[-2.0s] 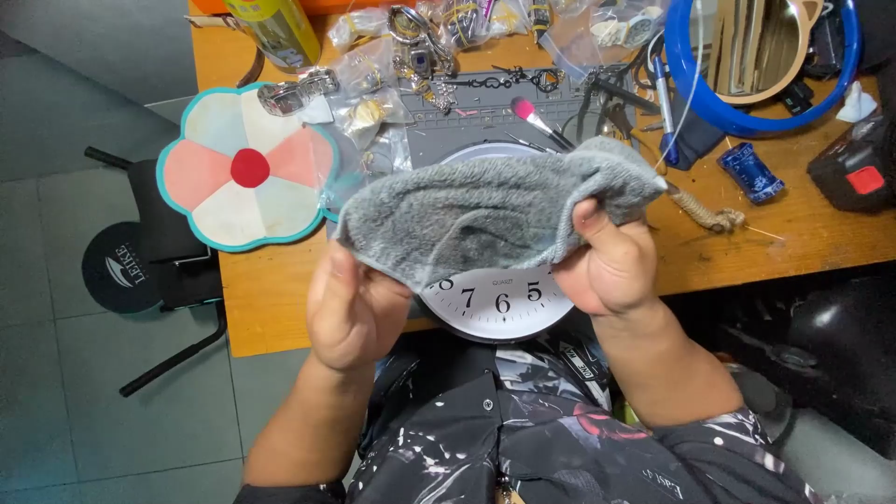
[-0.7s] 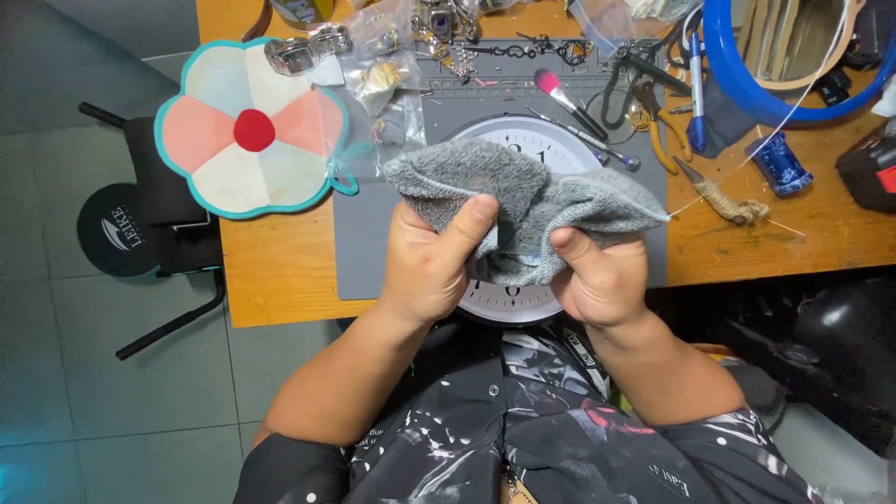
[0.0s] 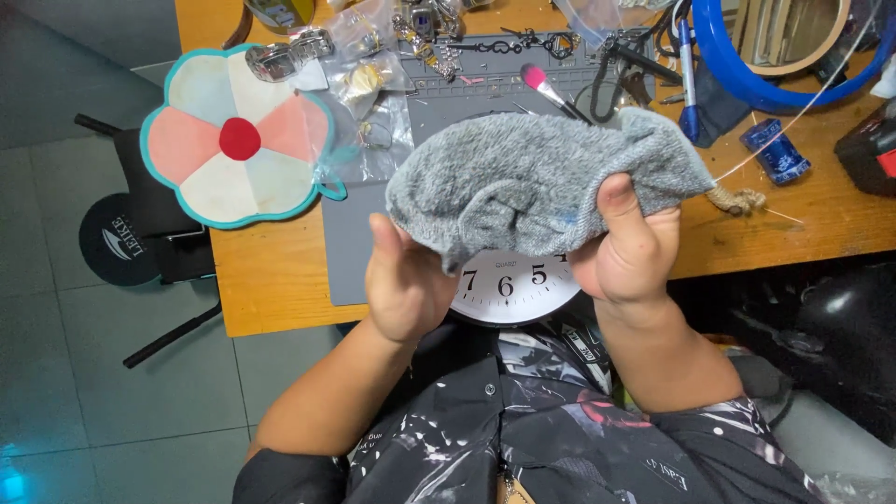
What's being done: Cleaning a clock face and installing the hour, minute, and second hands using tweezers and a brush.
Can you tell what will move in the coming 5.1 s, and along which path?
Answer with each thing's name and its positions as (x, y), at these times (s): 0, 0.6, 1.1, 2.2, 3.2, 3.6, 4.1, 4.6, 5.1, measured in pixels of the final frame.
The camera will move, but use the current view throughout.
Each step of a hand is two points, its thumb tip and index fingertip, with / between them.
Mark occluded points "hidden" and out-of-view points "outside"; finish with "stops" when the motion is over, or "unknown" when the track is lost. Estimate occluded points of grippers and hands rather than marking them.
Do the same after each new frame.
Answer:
grey cleaning cloth: (539, 185) (533, 198) (537, 200) (412, 179) (508, 219) (549, 222) (554, 192) (567, 157) (520, 145)
round clear glass clock cover: (623, 84) (611, 99) (605, 107) (507, 87) (492, 103) (523, 105) (582, 102) (538, 85) (536, 78)
left hand: (371, 214)/(448, 172) (440, 211)/(450, 184) (417, 178)/(440, 175) (346, 159)/(406, 117) (368, 213)/(394, 170) (401, 233)/(436, 223) (448, 236)/(464, 217) (440, 188)/(448, 171) (438, 155)/(446, 138)
right hand: (615, 176)/(628, 133) (616, 182)/(626, 135) (604, 217)/(617, 156) (509, 233)/(502, 217) (654, 182)/(651, 186) (640, 201)/(624, 198) (686, 169)/(627, 174) (705, 112)/(679, 93) (600, 122)/(585, 106)

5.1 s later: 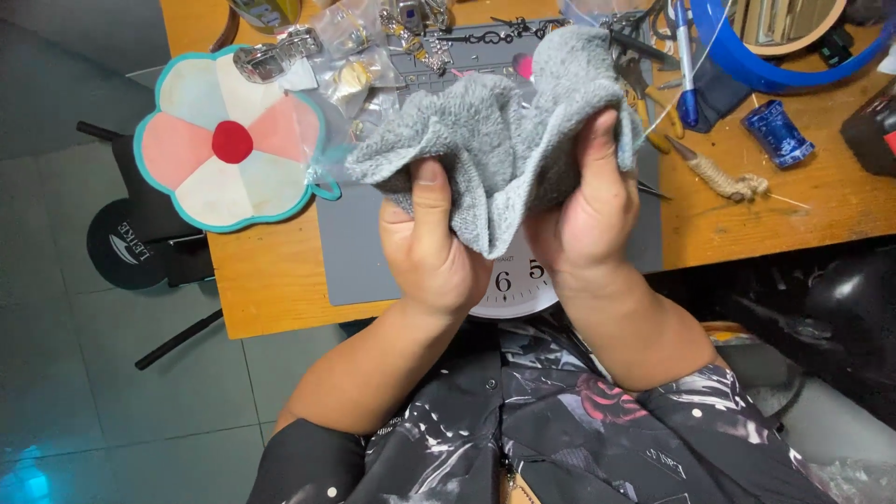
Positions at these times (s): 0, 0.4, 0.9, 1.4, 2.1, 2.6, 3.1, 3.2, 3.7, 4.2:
grey cleaning cloth: (504, 140) (533, 141) (465, 148) (526, 139) (540, 127) (561, 129) (599, 135) (603, 137) (567, 144) (567, 110)
round clear glass clock cover: (518, 70) (569, 67) (536, 62) (533, 69) (589, 71) (670, 108) (716, 132) (713, 134) (702, 121) (666, 77)
left hand: (421, 153)/(428, 136) (455, 153)/(460, 149) (419, 129)/(422, 115) (424, 151)/(421, 123) (389, 158)/(363, 123) (484, 180)/(451, 94) (556, 209)/(570, 108) (552, 203)/(586, 114) (545, 153)/(541, 37) (554, 146)/(579, 52)
right hand: (586, 113)/(571, 97) (620, 114)/(616, 85) (531, 166)/(539, 150) (663, 111)/(649, 67) (698, 110)/(693, 60) (604, 181)/(671, 154) (606, 208)/(647, 162) (616, 207)/(688, 162) (586, 203)/(585, 182) (599, 167)/(594, 168)

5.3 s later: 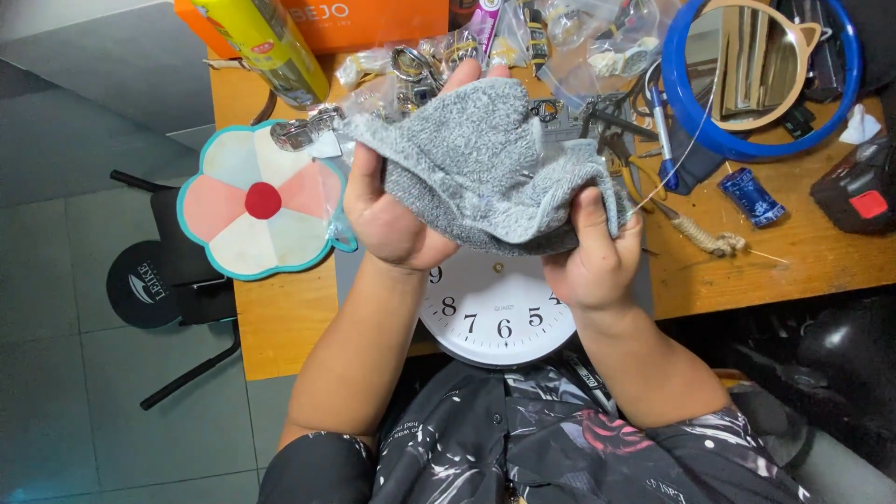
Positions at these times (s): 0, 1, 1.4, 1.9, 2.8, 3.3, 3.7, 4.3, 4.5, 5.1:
grey cleaning cloth: (483, 168) (491, 186) (489, 208) (498, 198) (489, 197) (476, 194) (466, 189) (491, 183) (489, 185) (486, 189)
round clear glass clock cover: (539, 105) (546, 121) (538, 128) (514, 126) (505, 123) (500, 126) (481, 128) (486, 134) (499, 133) (494, 135)
left hand: (361, 142)/(473, 68) (404, 206)/(451, 82) (445, 256)/(447, 185) (447, 209)/(445, 177) (443, 194)/(438, 165) (410, 195)/(395, 174) (420, 183)/(414, 163) (462, 182)/(454, 165) (421, 174)/(416, 158) (429, 186)/(417, 166)
right hand: (591, 191)/(581, 170) (604, 188)/(588, 195) (608, 196)/(597, 200) (604, 170)/(587, 178) (574, 183)/(575, 170) (582, 170)/(579, 160) (577, 161)/(570, 153) (564, 172)/(563, 164) (606, 167)/(601, 156) (592, 157)/(588, 146)

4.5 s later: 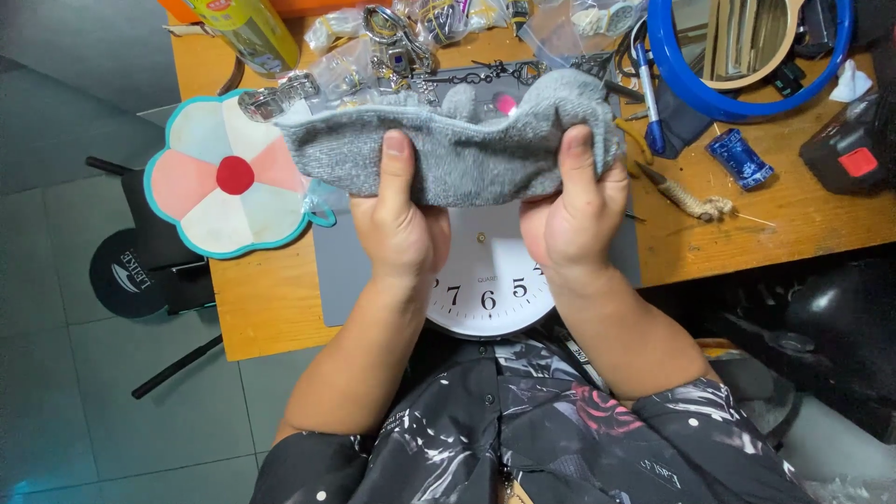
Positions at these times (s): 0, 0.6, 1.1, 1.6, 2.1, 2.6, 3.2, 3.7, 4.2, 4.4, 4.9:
grey cleaning cloth: (462, 144) (458, 149) (479, 162) (445, 146) (466, 134) (472, 134) (483, 130) (502, 152) (533, 128) (541, 135) (499, 135)
round clear glass clock cover: (469, 87) (465, 89) (482, 88) (467, 86) (495, 83) (487, 81) (513, 86) (525, 93) (513, 86) (535, 83) (522, 82)
left hand: (390, 134)/(384, 118) (398, 147)/(385, 126) (444, 158)/(429, 138) (402, 131)/(408, 124) (407, 118)/(400, 101) (427, 131)/(424, 108) (406, 120)/(408, 94) (427, 158)/(410, 129) (478, 147)/(467, 123) (518, 158)/(508, 135) (442, 135)/(424, 128)
right hand: (584, 120)/(577, 108) (568, 110)/(563, 97) (556, 135)/(553, 131) (547, 126)/(549, 115) (606, 109)/(589, 106) (588, 119)/(578, 96) (600, 186)/(601, 110) (601, 151)/(598, 117) (648, 105)/(578, 101) (625, 138)/(593, 115) (619, 101)/(604, 80)

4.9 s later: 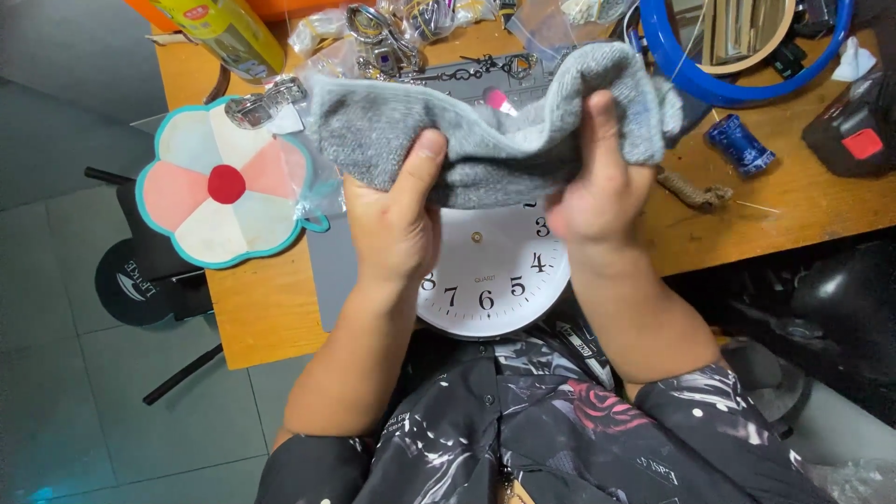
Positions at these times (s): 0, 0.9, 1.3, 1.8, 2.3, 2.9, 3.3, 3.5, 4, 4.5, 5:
grey cleaning cloth: (490, 137) (542, 152) (556, 157) (575, 171) (578, 170) (493, 144) (518, 135) (514, 134) (486, 132) (495, 130) (489, 150)
round clear glass clock cover: (511, 81) (494, 108) (503, 108) (519, 103) (508, 107) (514, 95) (510, 88) (512, 78) (510, 61) (487, 81) (492, 80)
left hand: (432, 139)/(413, 132) (499, 201)/(489, 189) (504, 210)/(494, 191) (502, 216)/(502, 203) (502, 227)/(495, 209) (435, 147)/(419, 109) (500, 142)/(500, 119) (479, 136)/(466, 124) (449, 140)/(435, 122) (459, 153)/(434, 123) (424, 160)/(413, 160)
right hand: (612, 98)/(597, 75) (623, 83)/(578, 72) (623, 100)/(595, 84) (622, 125)/(601, 108) (656, 109)/(641, 94) (613, 115)/(573, 70) (634, 102)/(601, 57) (633, 91)/(618, 63) (607, 89)/(610, 58) (588, 65)/(573, 42) (588, 97)/(589, 85)

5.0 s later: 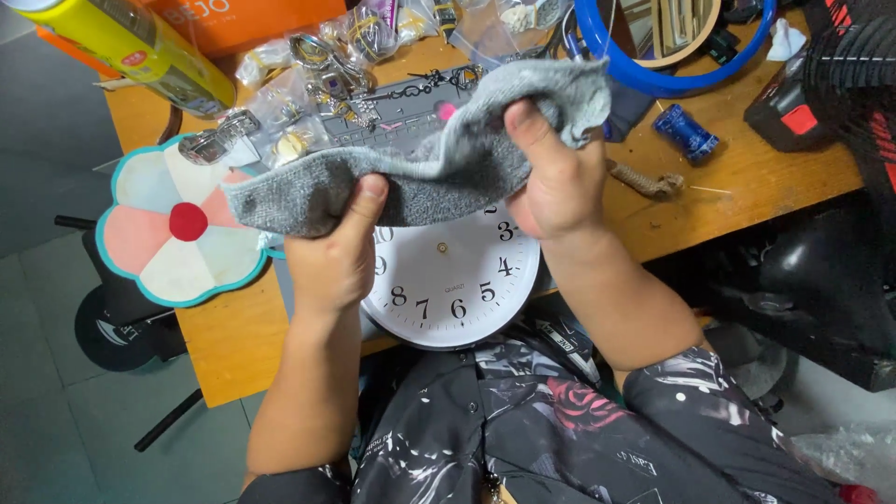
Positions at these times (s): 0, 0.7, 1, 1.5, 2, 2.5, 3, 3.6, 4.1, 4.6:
grey cleaning cloth: (434, 165) (440, 162) (458, 173) (435, 171) (423, 170) (320, 219) (324, 275) (368, 276) (363, 273) (186, 272)
round clear glass clock cover: (427, 98) (451, 99) (454, 108) (444, 107) (425, 113) (412, 170) (358, 234) (367, 237) (372, 218) (227, 216)
left hand: (375, 180)/(365, 181) (363, 168)/(350, 154) (394, 175)/(383, 158) (400, 171)/(383, 155) (338, 185)/(260, 155) (300, 198)/(276, 164) (319, 241)/(323, 217) (370, 239)/(365, 233) (365, 233)/(357, 232) (131, 233)/(157, 237)
right hand: (516, 107)/(518, 95) (551, 127)/(555, 96) (551, 112)/(549, 79) (523, 141)/(520, 116) (577, 109)/(537, 97) (691, 102)/(581, 62) (610, 166)/(572, 111) (565, 205)/(540, 178) (569, 208)/(541, 186) (558, 209)/(545, 186)

